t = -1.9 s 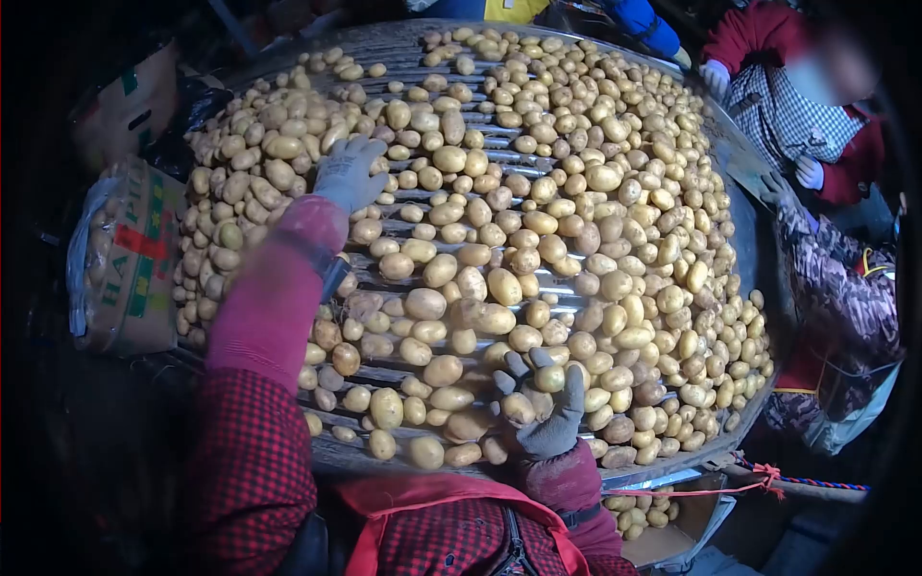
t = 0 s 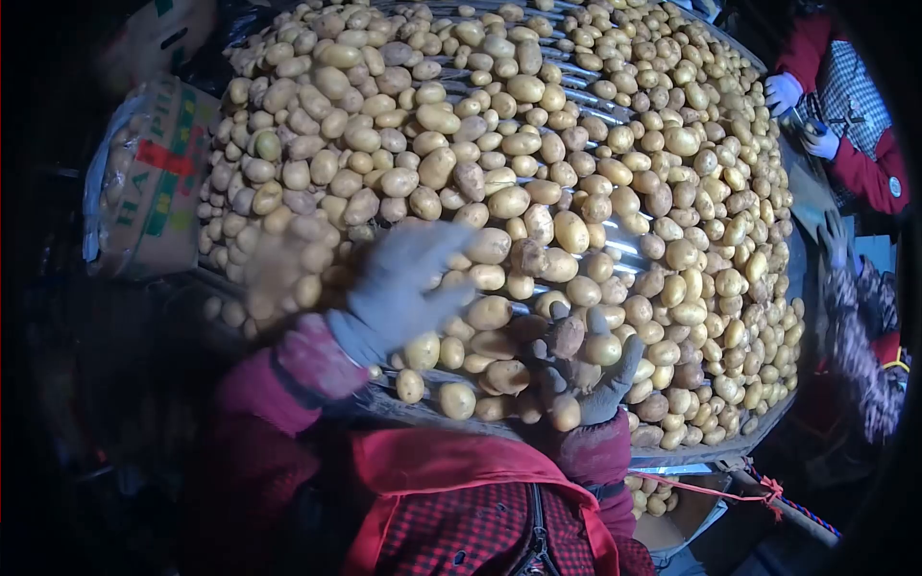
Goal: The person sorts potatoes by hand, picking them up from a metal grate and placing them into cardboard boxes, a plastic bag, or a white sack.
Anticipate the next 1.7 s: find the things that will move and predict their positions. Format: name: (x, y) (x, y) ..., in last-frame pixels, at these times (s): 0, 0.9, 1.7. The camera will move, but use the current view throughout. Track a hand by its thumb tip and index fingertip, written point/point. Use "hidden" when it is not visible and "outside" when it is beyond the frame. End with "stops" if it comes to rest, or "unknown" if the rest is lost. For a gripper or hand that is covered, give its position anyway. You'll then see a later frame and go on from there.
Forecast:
left hand: (471, 292)/(473, 239) (191, 376)/(185, 366) (407, 205)/(393, 172)
right hand: (548, 373)/(560, 319) (553, 369)/(624, 335) (628, 346)/(578, 309)

